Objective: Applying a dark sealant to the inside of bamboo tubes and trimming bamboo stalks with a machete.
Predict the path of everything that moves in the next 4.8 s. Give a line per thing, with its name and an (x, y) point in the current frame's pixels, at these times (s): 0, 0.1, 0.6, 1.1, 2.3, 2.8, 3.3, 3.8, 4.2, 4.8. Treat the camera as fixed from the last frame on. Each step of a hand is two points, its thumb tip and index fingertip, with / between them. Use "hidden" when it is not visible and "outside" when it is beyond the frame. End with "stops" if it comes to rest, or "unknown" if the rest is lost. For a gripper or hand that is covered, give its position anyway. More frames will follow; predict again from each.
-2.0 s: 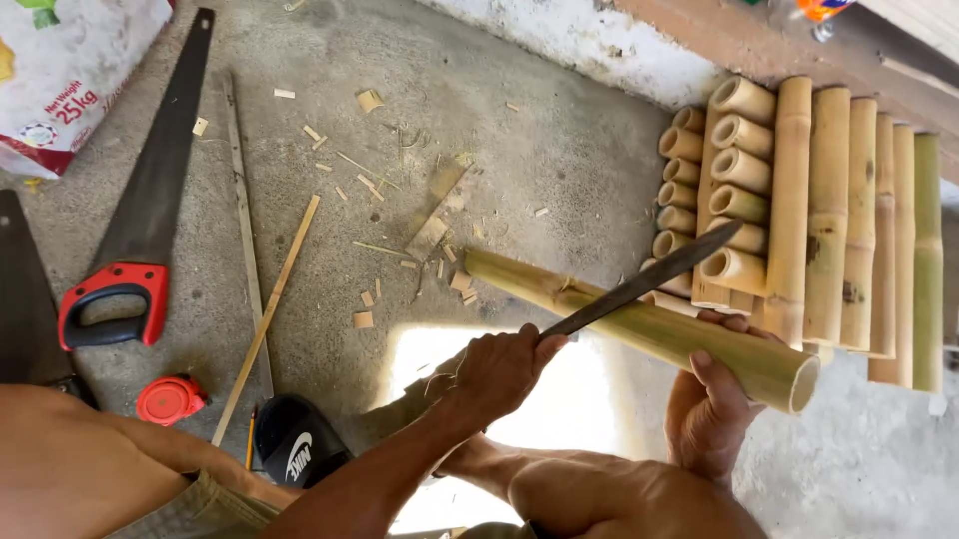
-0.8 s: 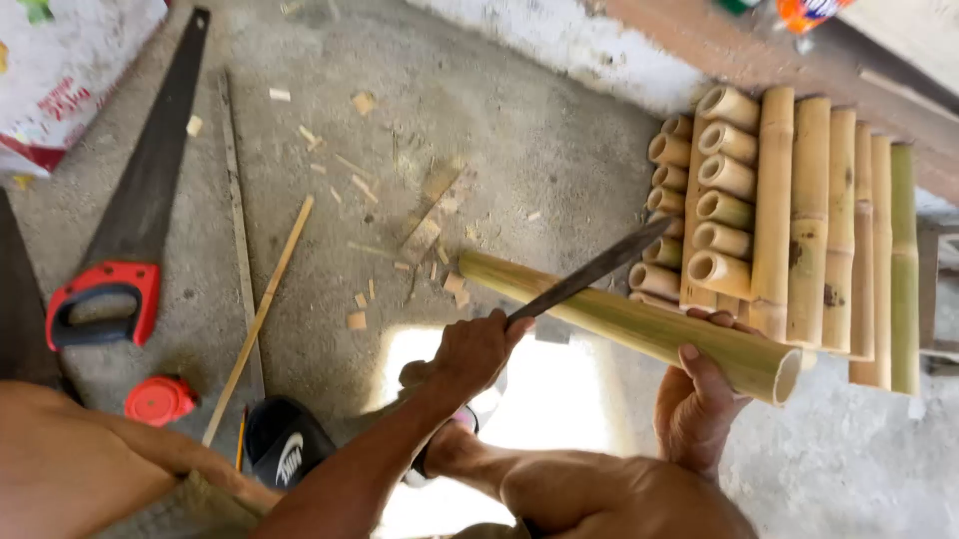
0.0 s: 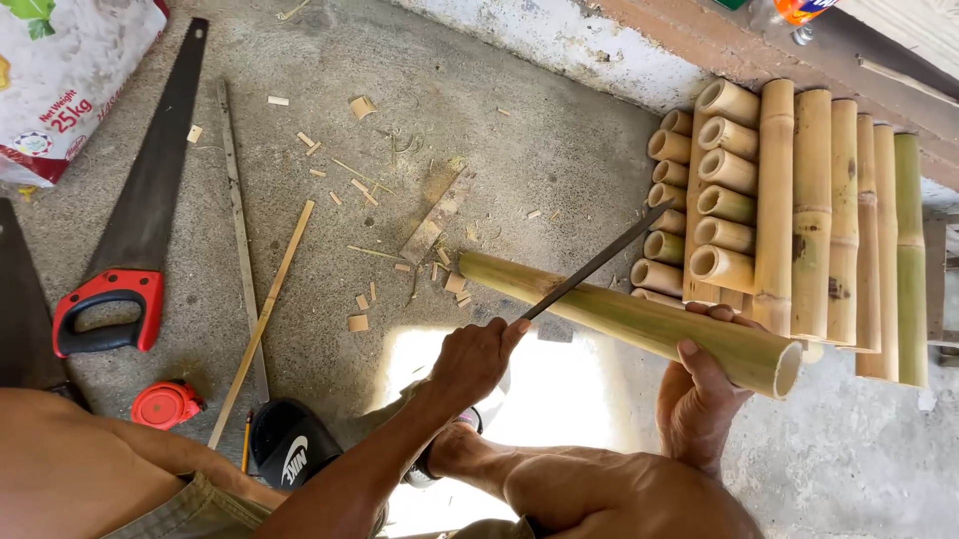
machete: (569, 284) (558, 290) (540, 287) (451, 255) (219, 242) (216, 238) (174, 276) stops
green-yellow bamboo tube: (625, 316) (623, 317) (622, 315) (621, 322) (591, 249) (634, 216) (683, 194) (684, 120) (536, 145) (373, 160)
left hand: (521, 325)/(500, 349) (518, 325)/(495, 350) (502, 319)/(494, 372) (432, 304)/(416, 333) (238, 299)/(212, 297) (250, 293)/(222, 287) (299, 303)/(299, 290) outside outside outside
right hand: (684, 345)/(740, 319) (682, 344)/(739, 319) (686, 344)/(741, 321) (670, 340)/(713, 315) (599, 228)/(592, 219) (581, 251)/(601, 219) (594, 253)/(659, 204) (687, 149)/(624, 109) (577, 112)/(482, 130) (340, 104)/(354, 115)

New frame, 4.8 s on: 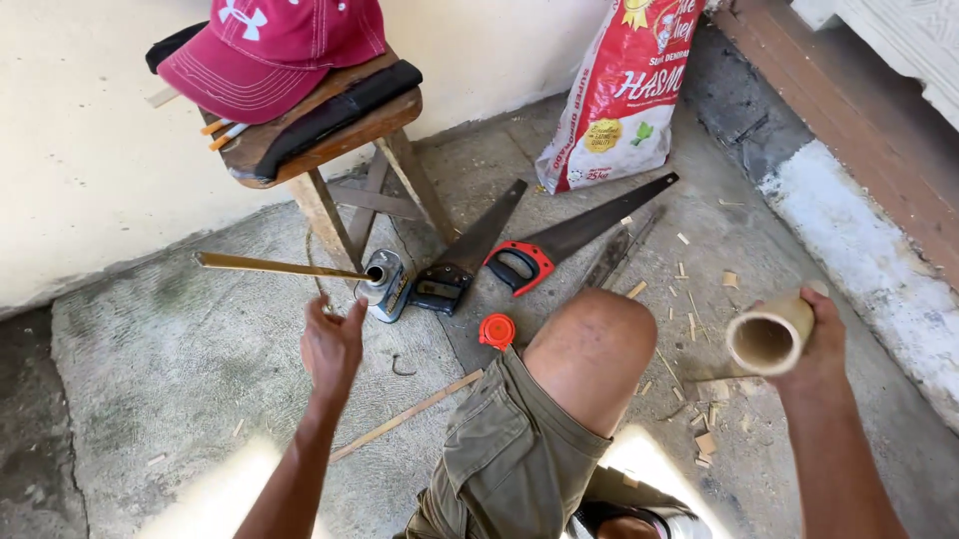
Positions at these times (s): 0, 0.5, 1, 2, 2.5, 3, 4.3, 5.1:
green-yellow bamboo tube: (779, 328) (718, 287) (699, 276) (704, 278) (698, 277) (679, 274) (773, 320) (783, 356)
long bamboo stick with dark swab tip: (292, 268) (301, 244) (264, 263) (194, 334) (189, 362) (293, 299) (653, 359) (632, 350)
left hand: (363, 301)/(334, 302) (347, 258)/(350, 260) (323, 262)/(329, 268) (227, 316)/(241, 312) (193, 351)/(201, 346) (292, 290)/(307, 290) (748, 340)/(722, 353) (732, 357)/(729, 363)
right hand: (803, 291)/(785, 299) (745, 256)/(720, 262) (725, 248)/(700, 254) (734, 253)/(711, 262) (728, 253)/(704, 264) (711, 252)/(689, 264) (802, 296)/(754, 296) (826, 332)/(786, 326)

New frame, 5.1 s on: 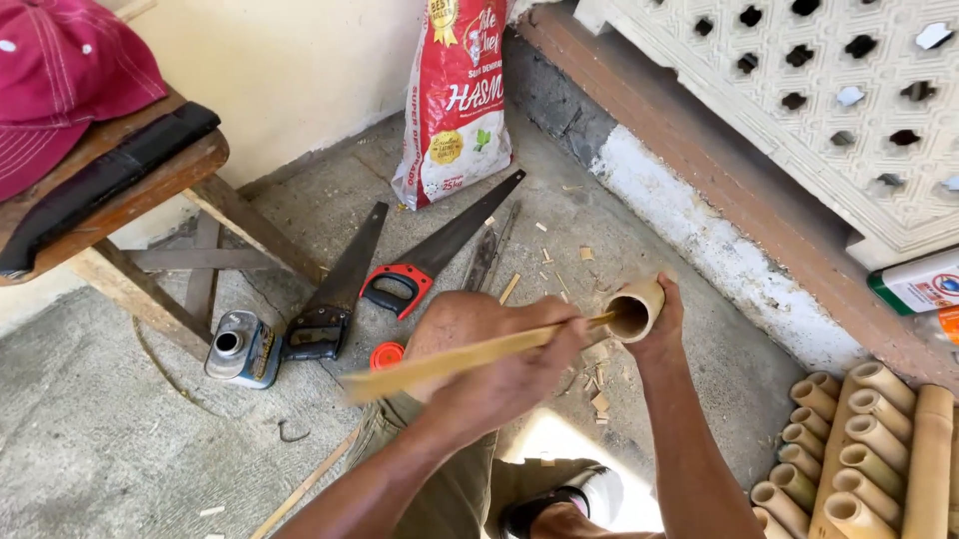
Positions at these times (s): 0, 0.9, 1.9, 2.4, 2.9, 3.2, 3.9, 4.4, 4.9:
green-yellow bamboo tube: (640, 304) (677, 317) (677, 320) (675, 325) (677, 323) (680, 324) (689, 340) (702, 324) (870, 326)
long bamboo stick with dark swab tip: (502, 347) (376, 364) (388, 380) (419, 389) (393, 369) (393, 364) (444, 410) (481, 335) (441, 314)
left hand: (579, 333)/(579, 338) (407, 349)/(411, 345) (387, 371)/(392, 368) (409, 381)/(414, 380) (380, 368)/(384, 362) (377, 366)/(380, 361) (423, 412)/(423, 405) (528, 333)/(531, 328) unknown
right hand: (665, 275)/(636, 277) (707, 310)/(679, 298) (710, 316)/(680, 308) (708, 319)/(677, 312) (710, 321)/(679, 313) (712, 321)/(679, 315) (715, 315)/(679, 316) (727, 304)/(704, 305) (872, 309)/(858, 308)

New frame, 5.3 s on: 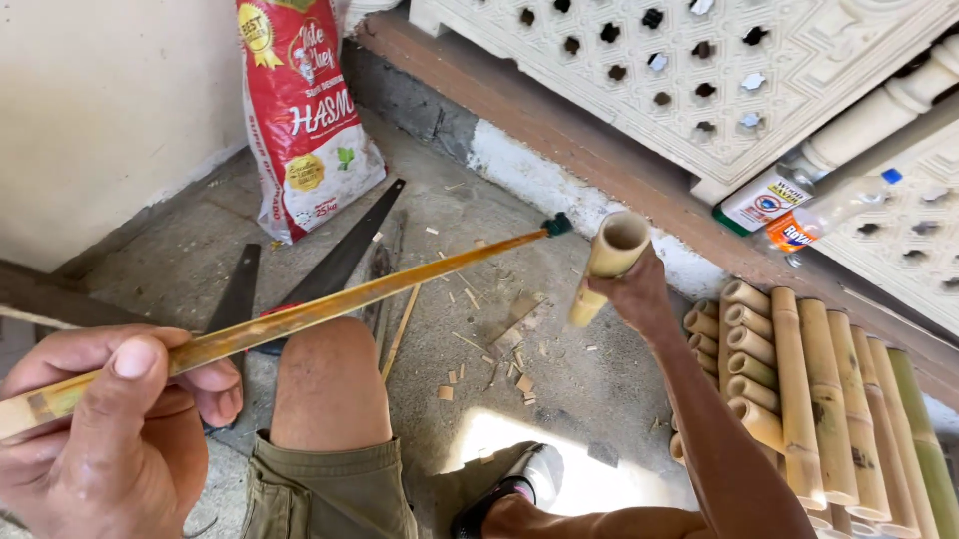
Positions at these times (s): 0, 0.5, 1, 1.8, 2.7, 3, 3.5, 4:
green-yellow bamboo tube: (608, 266) (577, 287) (552, 311) (564, 319) (568, 322) (611, 328) (601, 319) (569, 257)
long bamboo stick with dark swab tip: (217, 346) (435, 368) (439, 405) (473, 402) (461, 405) (227, 370) (173, 364) outside
left hand: (130, 354)/(156, 373) (509, 329)/(505, 336) (513, 346)/(510, 345) (523, 351)/(516, 372) (523, 355)/(517, 373) (249, 350)/(265, 354) outside/(54, 425) outside
right hand: (582, 279)/(605, 236) (544, 297)/(558, 266) (527, 327)/(538, 287) (546, 331)/(557, 295) (551, 340)/(560, 303) (582, 338)/(605, 307) (578, 338)/(605, 305) (560, 288)/(581, 251)

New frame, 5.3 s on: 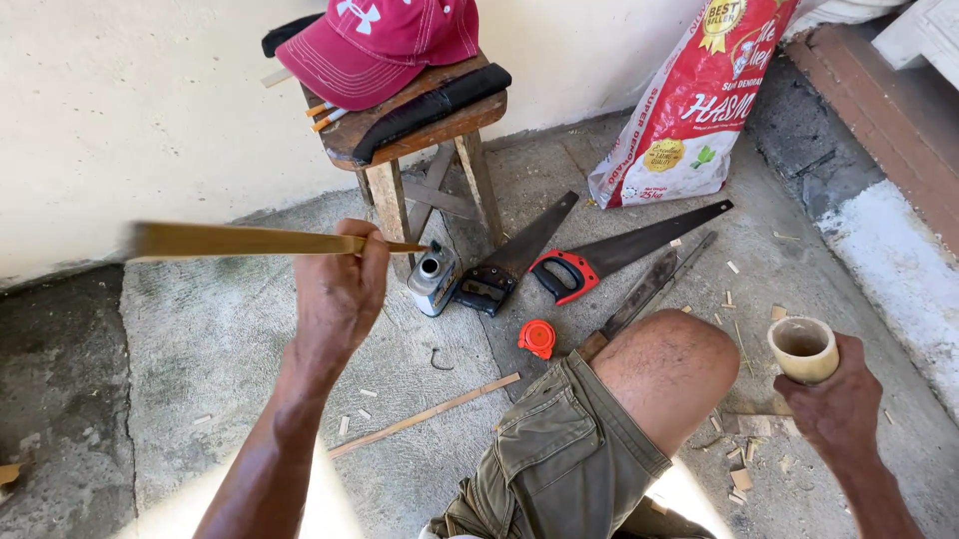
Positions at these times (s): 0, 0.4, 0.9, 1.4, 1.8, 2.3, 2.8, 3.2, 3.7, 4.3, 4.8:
green-yellow bamboo tube: (805, 352) (807, 357) (771, 342) (745, 332) (753, 333) (751, 327) (740, 330) (757, 343) (791, 365) (798, 377) (786, 390)
long bamboo stick with dark swab tip: (307, 243) (302, 231) (373, 230) (287, 251) (252, 266) (208, 303) (284, 276) (464, 228) (507, 247) (547, 269) (582, 280)
left hand: (379, 235)/(382, 244) (367, 234)/(368, 243) (399, 240)/(401, 248) (346, 246)/(353, 255) (313, 253)/(325, 262) (255, 284)/(271, 283) (266, 272)/(288, 277) (485, 220)/(496, 224) (523, 239)/(536, 244) (562, 259)/(573, 263) (624, 290)/(631, 291)
right hand: (777, 379)/(825, 344) (776, 387)/(828, 349) (747, 376)/(787, 333) (712, 358)/(756, 323) (720, 362)/(763, 324) (716, 356)/(761, 322) (718, 359)/(752, 322) (741, 374)/(773, 336) (760, 389)/(807, 355) (769, 400)/(815, 370) (763, 404)/(801, 377)

